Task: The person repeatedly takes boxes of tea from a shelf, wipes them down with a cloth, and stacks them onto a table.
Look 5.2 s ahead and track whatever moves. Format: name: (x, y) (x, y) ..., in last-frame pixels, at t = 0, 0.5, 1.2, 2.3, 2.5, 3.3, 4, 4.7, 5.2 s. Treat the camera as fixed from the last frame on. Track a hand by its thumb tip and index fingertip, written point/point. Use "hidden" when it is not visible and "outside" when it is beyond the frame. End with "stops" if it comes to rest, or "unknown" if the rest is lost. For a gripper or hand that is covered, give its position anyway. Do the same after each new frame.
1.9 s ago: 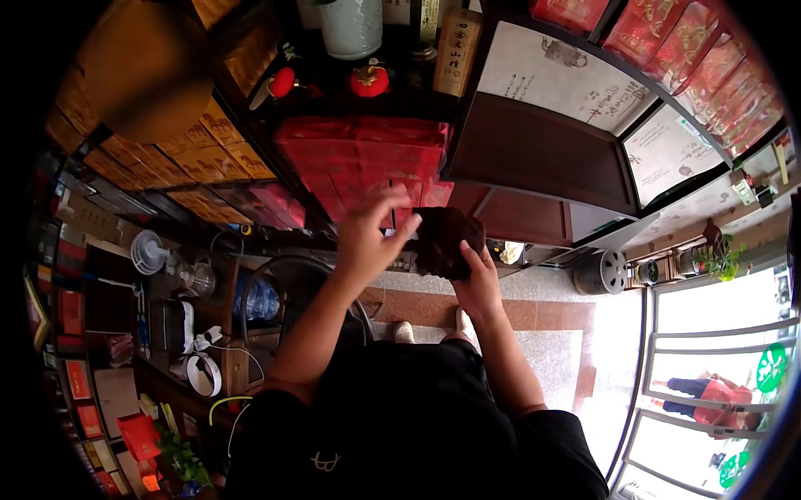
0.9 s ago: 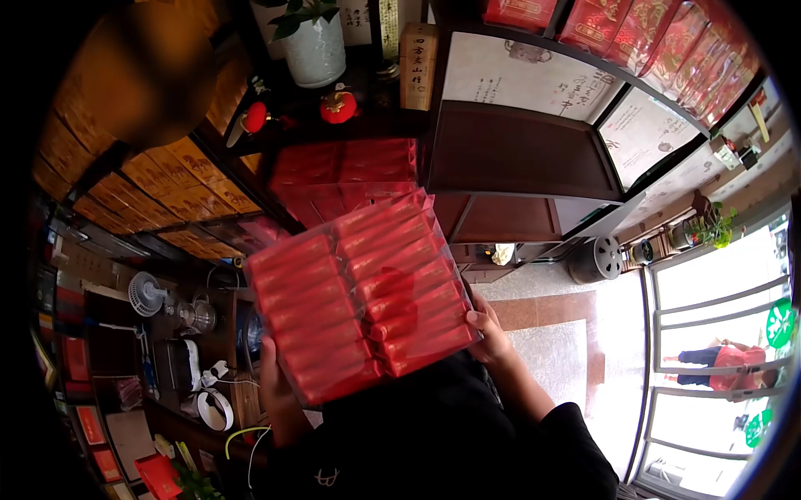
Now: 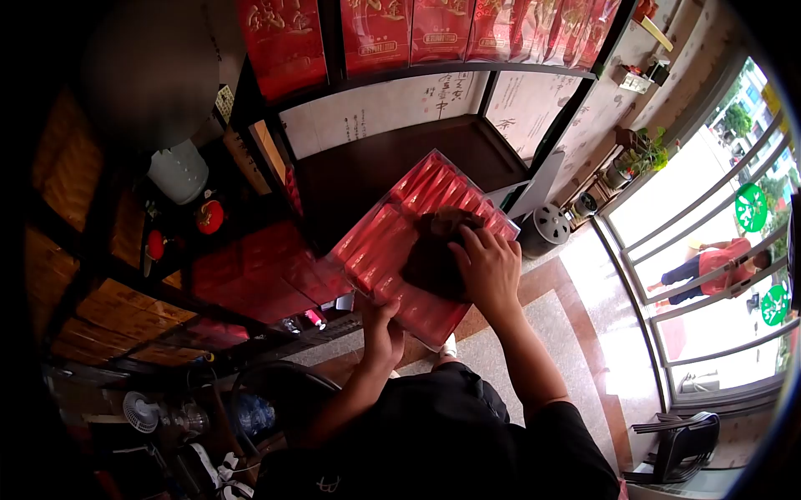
dark brown cloth: (441, 254) (427, 214) (368, 243) (457, 232) (438, 275) (496, 281) (569, 268) (542, 255) (513, 269)
clear box of red tea packets: (423, 247) (417, 236) (417, 234) (421, 224) (429, 220) (473, 217) (493, 242) (463, 233) (442, 225)
left hand: (393, 304)/(374, 271) (369, 288)/(379, 272) (343, 275)/(369, 260) (349, 264)/(377, 252) (363, 261)/(407, 255) (444, 301)/(433, 271) (429, 332)/(426, 320) (435, 327)/(410, 270) (428, 288)/(406, 259)
right hand: (447, 259)/(460, 237) (407, 248)/(413, 205) (380, 285)/(360, 249) (445, 274)/(443, 246) (429, 324)/(421, 296) (501, 275)/(522, 258) (580, 254)/(570, 248) (558, 243)/(539, 227) (525, 252)/(516, 240)

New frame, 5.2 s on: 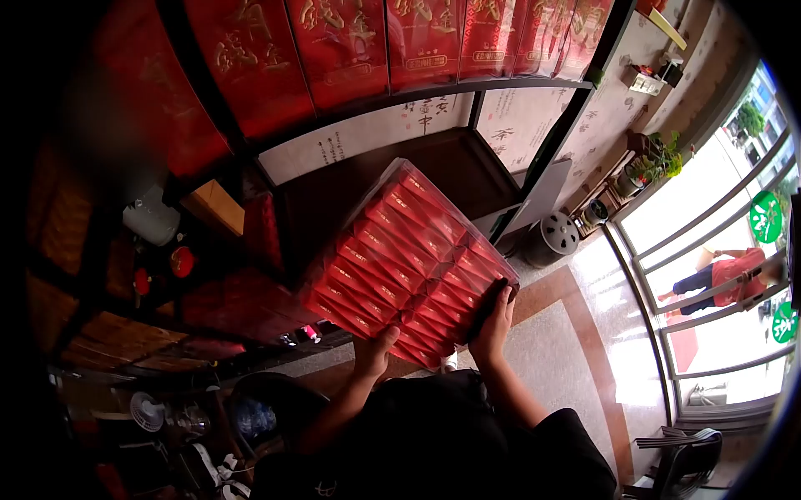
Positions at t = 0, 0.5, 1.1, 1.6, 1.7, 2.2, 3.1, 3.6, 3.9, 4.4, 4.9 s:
dark brown cloth: (493, 306) (493, 238) (397, 281) (418, 290) (470, 260) (433, 304) (486, 260) (471, 278) (427, 302) (501, 297) (612, 281)
clear box of red tea packets: (408, 265) (408, 281) (428, 282) (424, 289) (412, 295) (409, 272) (416, 289) (413, 280) (437, 282) (418, 265) (493, 289)
left hand: (393, 330)/(375, 296) (397, 346)/(381, 305) (408, 343)/(383, 303) (410, 351)/(379, 308) (405, 351)/(377, 312) (394, 333)/(366, 292) (391, 334)/(372, 292) (392, 322)/(371, 286) (390, 316)/(396, 295) (386, 319)/(375, 290) (350, 324)/(405, 309)
right hand: (506, 289)/(499, 274) (482, 236)/(493, 214) (389, 319)/(381, 281) (406, 325)/(413, 277) (446, 285)/(456, 249) (416, 347)/(408, 306) (469, 265)/(494, 239) (449, 303)/(458, 264) (405, 339)/(405, 297) (496, 298)/(519, 275) (615, 320)/(603, 270)

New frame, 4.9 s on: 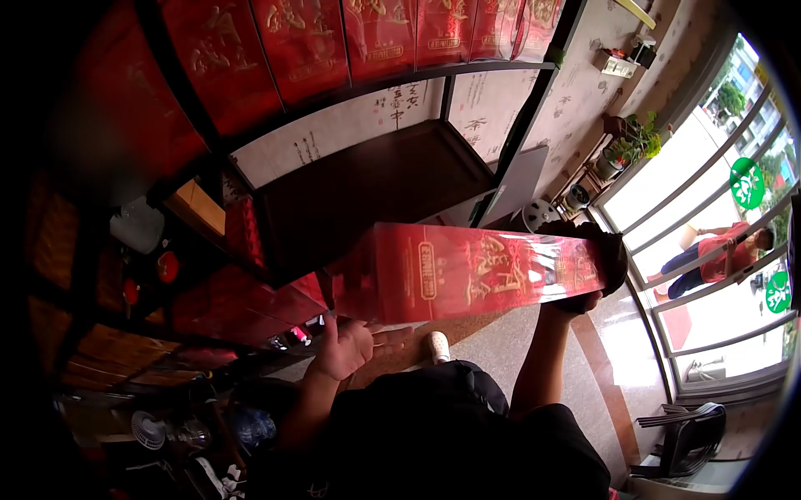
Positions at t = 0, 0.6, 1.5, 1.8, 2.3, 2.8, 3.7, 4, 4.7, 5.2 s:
dark brown cloth: (591, 256) (497, 224) (380, 265) (423, 199) (371, 229) (356, 271) (392, 303) (392, 309) (403, 324) (435, 278)
clear box of red tea packets: (469, 271) (406, 269) (408, 245) (406, 262) (404, 261) (402, 257) (396, 250) (389, 250) (391, 256) (388, 261)
left hand: (331, 315)/(385, 298) (295, 280)/(334, 256) (335, 305)/(361, 277) (344, 302)/(360, 281) (338, 297)/(362, 278) (322, 304)/(355, 277) (332, 295)/(368, 276) (329, 292)/(368, 276) (326, 290)/(367, 278) (322, 287)/(356, 271)
right hand: (598, 295)/(580, 246) (521, 252)/(511, 225) (365, 316)/(357, 266) (395, 221)/(398, 186) (349, 257)/(347, 216) (343, 315)/(324, 277) (383, 357)/(356, 334) (387, 362)/(366, 346) (401, 377)/(389, 366) (438, 322)/(427, 310)

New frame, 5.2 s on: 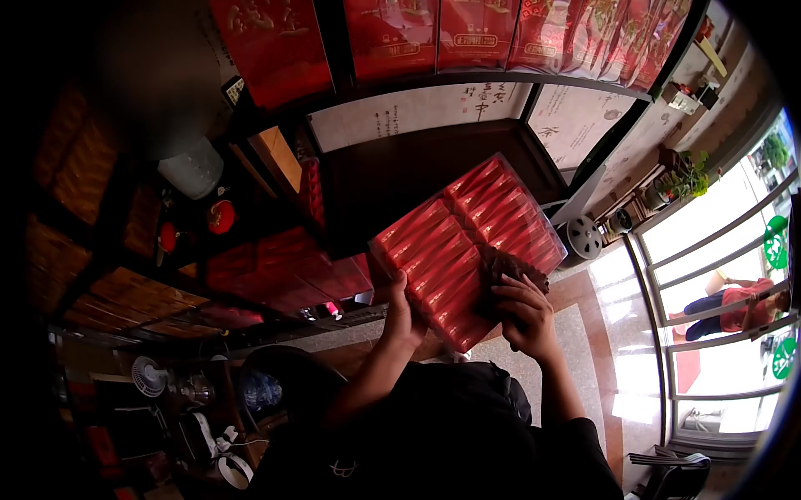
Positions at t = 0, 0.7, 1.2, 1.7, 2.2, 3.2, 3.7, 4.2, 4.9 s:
dark brown cloth: (511, 278) (542, 254) (548, 278) (551, 319) (533, 298) (544, 382) (584, 400) (648, 432) (658, 459)
clear box of red tea packets: (467, 252) (474, 286) (483, 299) (470, 313) (439, 326) (566, 319) (612, 320) (638, 386) (642, 431)
left hand: (397, 268)/(428, 257) (427, 332)/(428, 292) (430, 352)/(433, 304) (398, 369)/(402, 316) (380, 381)/(377, 324) (471, 342)/(515, 328) (545, 346)/(556, 316) (515, 375)/(569, 363) (617, 436)/(631, 398)
right hand: (505, 322)/(498, 308) (530, 259)/(550, 223) (521, 291)/(554, 250) (563, 292)/(551, 277) (514, 302)/(542, 269) (509, 404)/(527, 372) (583, 394)/(594, 377) (657, 426)/(656, 405) (652, 456)/(668, 451)

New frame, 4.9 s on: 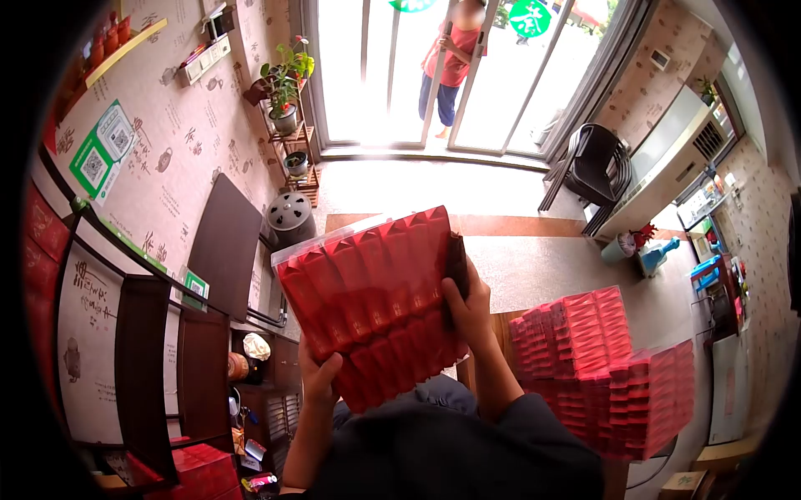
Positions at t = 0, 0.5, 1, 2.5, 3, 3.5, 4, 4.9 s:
dark brown cloth: (457, 269) (398, 317) (404, 272) (353, 362) (435, 340) (430, 384) (515, 400) (569, 395)
clear box of red tea packets: (373, 306) (360, 282) (356, 317) (350, 292) (340, 304) (366, 297) (449, 313) (604, 305)
left hand: (341, 359)/(322, 312) (321, 345)/(307, 307) (324, 361)/(301, 324) (281, 316)/(309, 298) (279, 332)/(314, 316) (302, 338)/(327, 312) (373, 315)/(395, 295) (572, 298)/(561, 283)
right hand: (441, 281)/(457, 247) (361, 351)/(368, 305) (356, 300)/(371, 259) (321, 390)/(322, 374) (403, 378)/(431, 347) (464, 375)/(437, 330) (509, 399)/(511, 371) (564, 390)/(563, 392)

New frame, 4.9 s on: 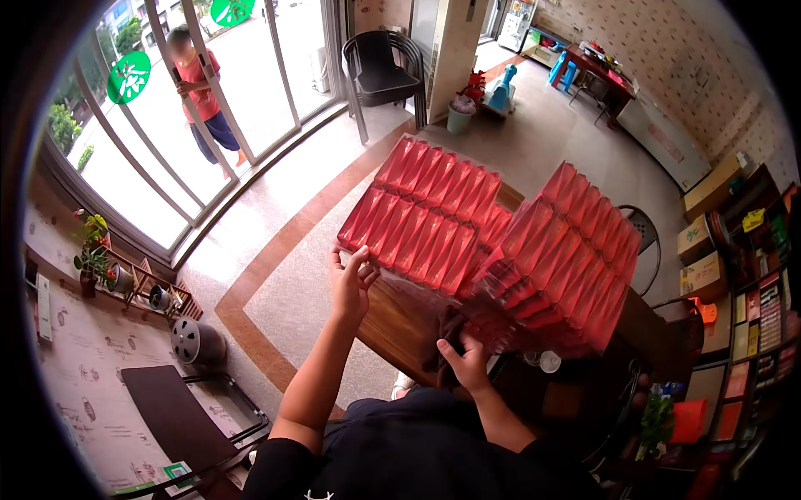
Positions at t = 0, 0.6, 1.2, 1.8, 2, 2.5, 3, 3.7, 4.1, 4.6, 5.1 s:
dark brown cloth: (451, 340) (430, 325) (250, 434) outside outside outside outside outside (156, 434) (198, 473) outside
clear box of red tea packets: (419, 215) (426, 236) stops
clear box of red tea packets: hidden hidden outside outside outside outside outside (210, 465) (203, 472) (206, 488) outside
left hand: (362, 252)/(348, 242) (379, 254)/(346, 242) (195, 437)/(194, 425) unknown
right hand: (438, 342)/(443, 340) (437, 325)/(432, 317) (251, 422)/(242, 414) outside outside outside outside outside (170, 462)/(148, 438) (225, 489)/(198, 487) outside

